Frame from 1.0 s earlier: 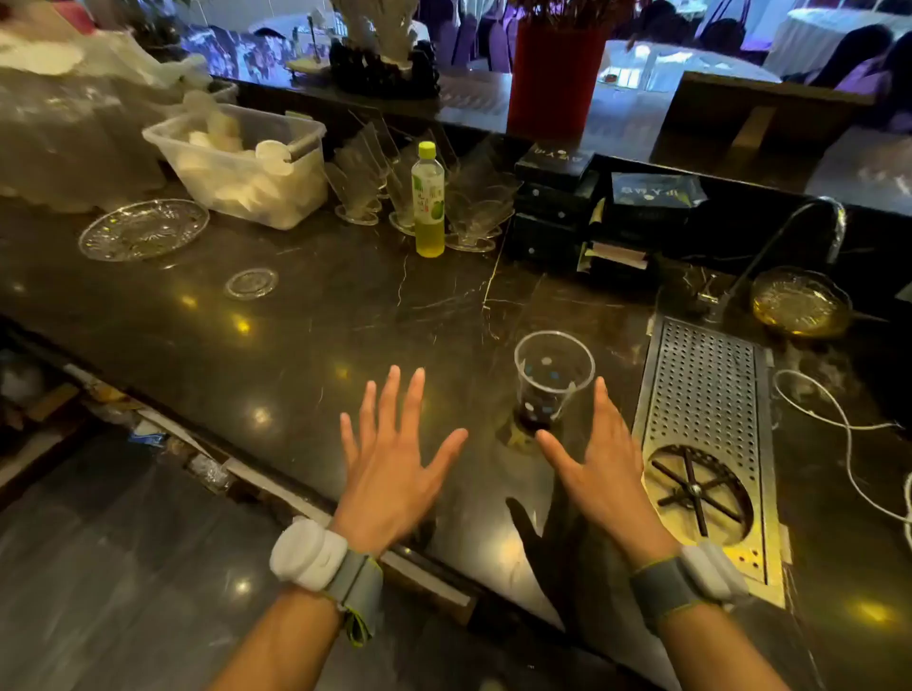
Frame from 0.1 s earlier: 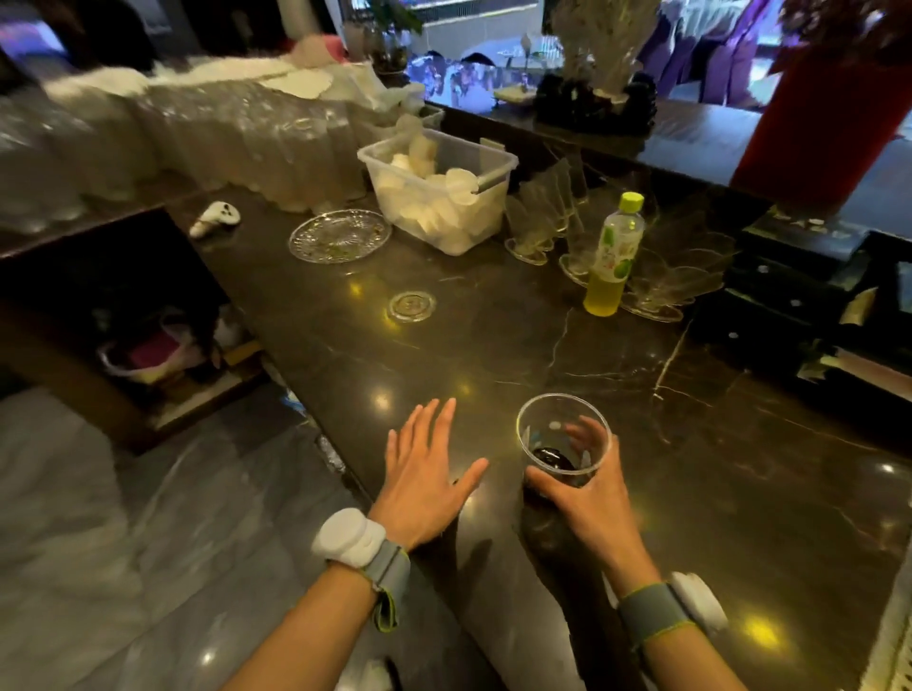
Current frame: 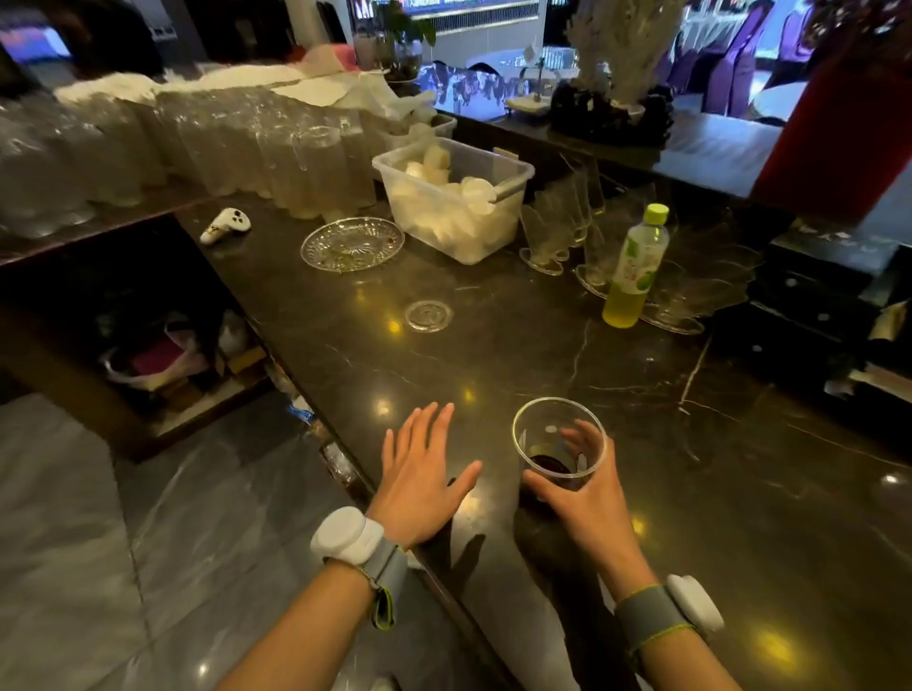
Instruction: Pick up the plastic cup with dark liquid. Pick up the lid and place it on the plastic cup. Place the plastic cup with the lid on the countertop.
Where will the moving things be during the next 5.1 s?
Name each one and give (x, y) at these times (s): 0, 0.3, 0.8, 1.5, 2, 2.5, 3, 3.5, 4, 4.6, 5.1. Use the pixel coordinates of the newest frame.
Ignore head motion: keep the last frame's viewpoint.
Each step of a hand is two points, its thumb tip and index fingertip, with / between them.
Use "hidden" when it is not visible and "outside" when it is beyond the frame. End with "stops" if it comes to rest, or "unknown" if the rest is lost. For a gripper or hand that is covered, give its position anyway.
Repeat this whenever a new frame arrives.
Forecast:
clear plastic cup with dark liquid: (556, 447) (462, 400) (424, 355) (419, 321) (399, 301) (411, 322) (416, 327) (417, 328) (416, 322) (418, 325) (454, 318)
clear round plastic lid: (429, 315) (429, 315) (429, 315) (430, 317) (414, 261) (433, 330) (434, 335) (435, 337) (436, 332) (440, 332) (474, 327)
left hand: (480, 456)/(450, 397) (392, 401)/(388, 358) (381, 351)/(388, 337) (413, 328)/(425, 315) (386, 260)/(384, 254) (400, 331)/(400, 324) (407, 335)/(408, 321) (411, 327)/(414, 312) (417, 299)/(435, 292) (418, 296)/(436, 296) (463, 316)/(466, 287)
right hand: (521, 479)/(570, 421) (429, 428)/(485, 381) (400, 381)/(452, 344) (396, 354)/(446, 318) (432, 287)/(498, 265) (442, 315)/(455, 306) (455, 322)/(451, 307) (462, 313)/(450, 321) (464, 317)/(447, 301) (464, 311)/(450, 302) (501, 311)/(489, 301)

